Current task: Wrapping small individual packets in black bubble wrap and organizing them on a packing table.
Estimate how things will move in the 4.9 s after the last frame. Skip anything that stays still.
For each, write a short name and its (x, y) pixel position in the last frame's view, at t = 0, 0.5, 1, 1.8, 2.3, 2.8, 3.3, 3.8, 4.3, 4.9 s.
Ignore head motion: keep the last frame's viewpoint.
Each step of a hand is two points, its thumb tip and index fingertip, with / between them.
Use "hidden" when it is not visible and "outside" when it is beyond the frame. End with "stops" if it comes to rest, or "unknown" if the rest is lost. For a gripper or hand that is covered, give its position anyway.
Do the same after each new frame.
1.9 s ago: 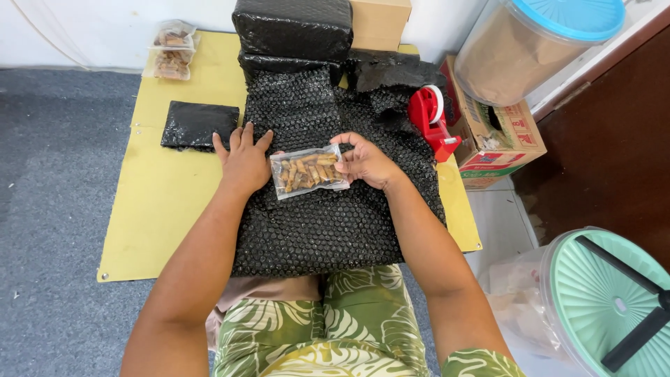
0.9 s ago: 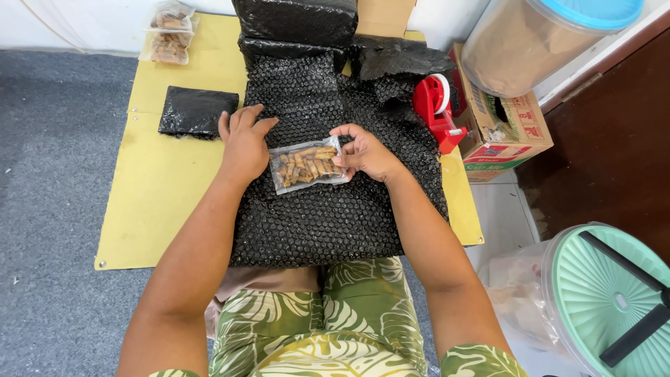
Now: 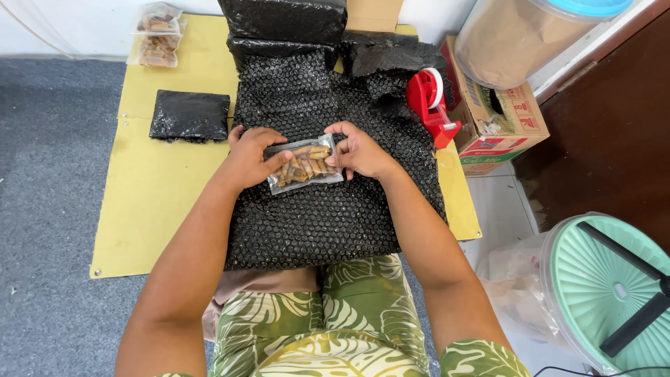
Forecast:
left hand: (289, 154)/(284, 142) (293, 162)/(278, 128) (282, 163)/(278, 147) (280, 195)/(289, 150) (281, 196)/(290, 150) (279, 197)/(282, 148) stops
right hand: (327, 161)/(326, 133) (331, 168)/(332, 128) (337, 164)/(327, 150) (350, 129)/(352, 115) (350, 144)/(352, 125) (347, 158)/(345, 150) (344, 152)/(344, 154) (335, 159)/(339, 160) stops

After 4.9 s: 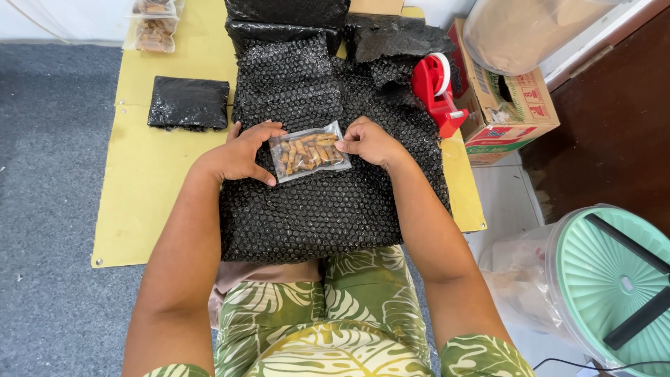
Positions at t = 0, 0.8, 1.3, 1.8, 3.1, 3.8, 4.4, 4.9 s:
clear snack packet: (310, 152) (312, 153) (308, 153) (307, 154) (309, 134) (315, 137) hidden hidden
small black bubble wrap sheet: (289, 90) (289, 90) (289, 90) (289, 98) (294, 104) (301, 112) (306, 121) (306, 120)
left hand: (276, 189)/(282, 137) (285, 169)/(292, 159) (281, 170)/(289, 159) (276, 164)/(287, 155) (277, 199)/(289, 127) (279, 151)/(284, 146) (266, 129)/(271, 138) (272, 118)/(272, 128)
right hand: (338, 148)/(344, 148) (339, 149)/(344, 129) (361, 152)/(339, 137) (355, 156)/(328, 127) (342, 134)/(335, 123) (346, 145)/(342, 136) (344, 128)/(344, 130) (346, 124)/(351, 133)

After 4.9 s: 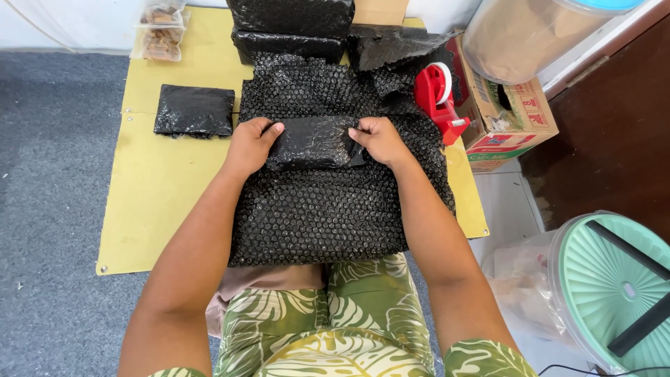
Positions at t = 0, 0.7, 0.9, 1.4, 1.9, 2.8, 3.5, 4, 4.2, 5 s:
left hand: (278, 126)/(278, 135) (277, 132)/(264, 122) (277, 134)/(278, 121) (266, 141)/(286, 131) (267, 142)/(285, 131) (273, 139)/(283, 131) (290, 158)/(274, 133) (289, 135)/(268, 154) (292, 134)/(271, 148) (292, 136)/(278, 146)
right hand: (351, 132)/(356, 141) (352, 135)/(357, 141) (352, 136)/(356, 141) (353, 137)/(358, 128) (364, 144)/(346, 130) (342, 151)/(343, 129) (347, 138)/(351, 124) (347, 131)/(356, 139) (347, 128)/(360, 141) (317, 148)/(322, 116)

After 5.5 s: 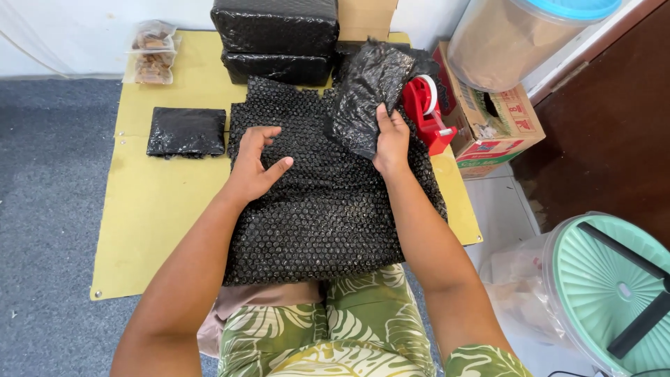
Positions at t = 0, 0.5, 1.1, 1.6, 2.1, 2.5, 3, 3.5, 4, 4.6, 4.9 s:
small black bubble wrap sheet: (368, 99) (310, 146) (304, 145) (297, 140) (289, 144) (287, 145) (287, 136) stops
left hand: (289, 161)/(278, 132) (299, 166)/(293, 156) (290, 150)/(289, 151) (283, 143)/(282, 150) (269, 131)/(265, 141) (270, 134)/(269, 146) (267, 161)/(259, 110) (289, 162)/(291, 159) (292, 156)/(282, 159) (292, 154)/(290, 154) (286, 153)/(285, 141)
right hand: (383, 106)/(376, 105) (325, 137)/(321, 143) (325, 136)/(323, 144) (327, 134)/(326, 119) (319, 168)/(306, 135) (308, 164)/(300, 147) (310, 155)/(306, 138) (311, 159)/(306, 145) (316, 152)/(318, 148) (318, 151)/(323, 155) (317, 151)/(322, 152)

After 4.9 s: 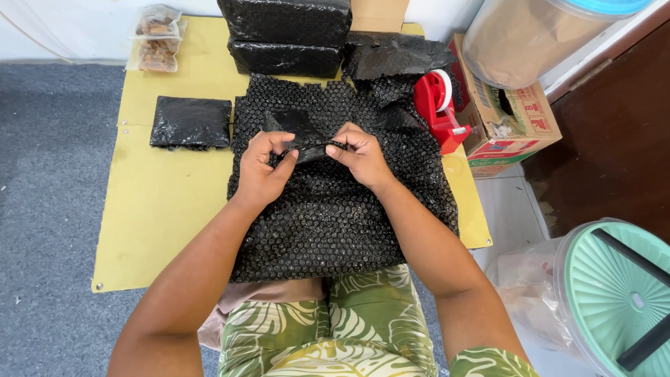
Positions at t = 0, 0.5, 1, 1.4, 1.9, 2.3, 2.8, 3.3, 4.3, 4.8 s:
left hand: (293, 152)/(292, 139) (304, 159)/(295, 156) (298, 151)/(291, 158) (290, 148)/(283, 158) (290, 151)/(281, 161) (287, 151)/(289, 137) (302, 158)/(303, 146) (301, 158)/(301, 147) (304, 167)/(306, 156) (303, 166)/(307, 157)
right hand: (325, 150)/(330, 151) (327, 150)/(330, 141) (324, 144)/(326, 149) (318, 158)/(318, 144) (312, 155)/(310, 147) (315, 152)/(313, 148) (320, 147)/(318, 142) (323, 152)/(324, 135) (459, 108)/(458, 121) (460, 116)/(466, 121)

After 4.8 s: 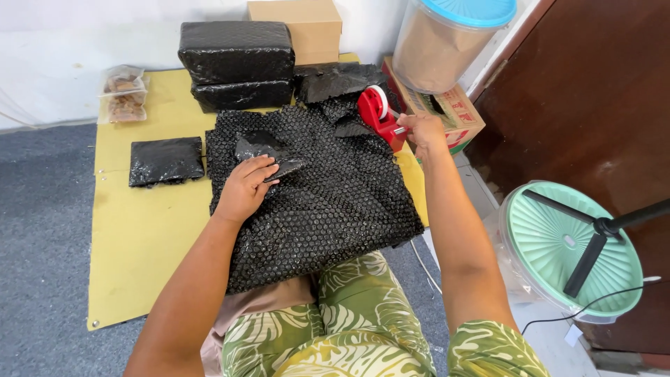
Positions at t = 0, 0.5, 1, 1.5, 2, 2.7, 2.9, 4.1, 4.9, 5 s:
strip of clear tape: (396, 116) (398, 133) (410, 135) (308, 97) (296, 127) (282, 143) (282, 144) (282, 148) stops
right hand: (396, 117)/(401, 121) (400, 137)/(402, 142) (415, 133)/(412, 133) (309, 108)/(308, 94) (292, 136)/(297, 109) (279, 155)/(277, 132) (278, 154)/(278, 133) (282, 151)/(279, 141) stops

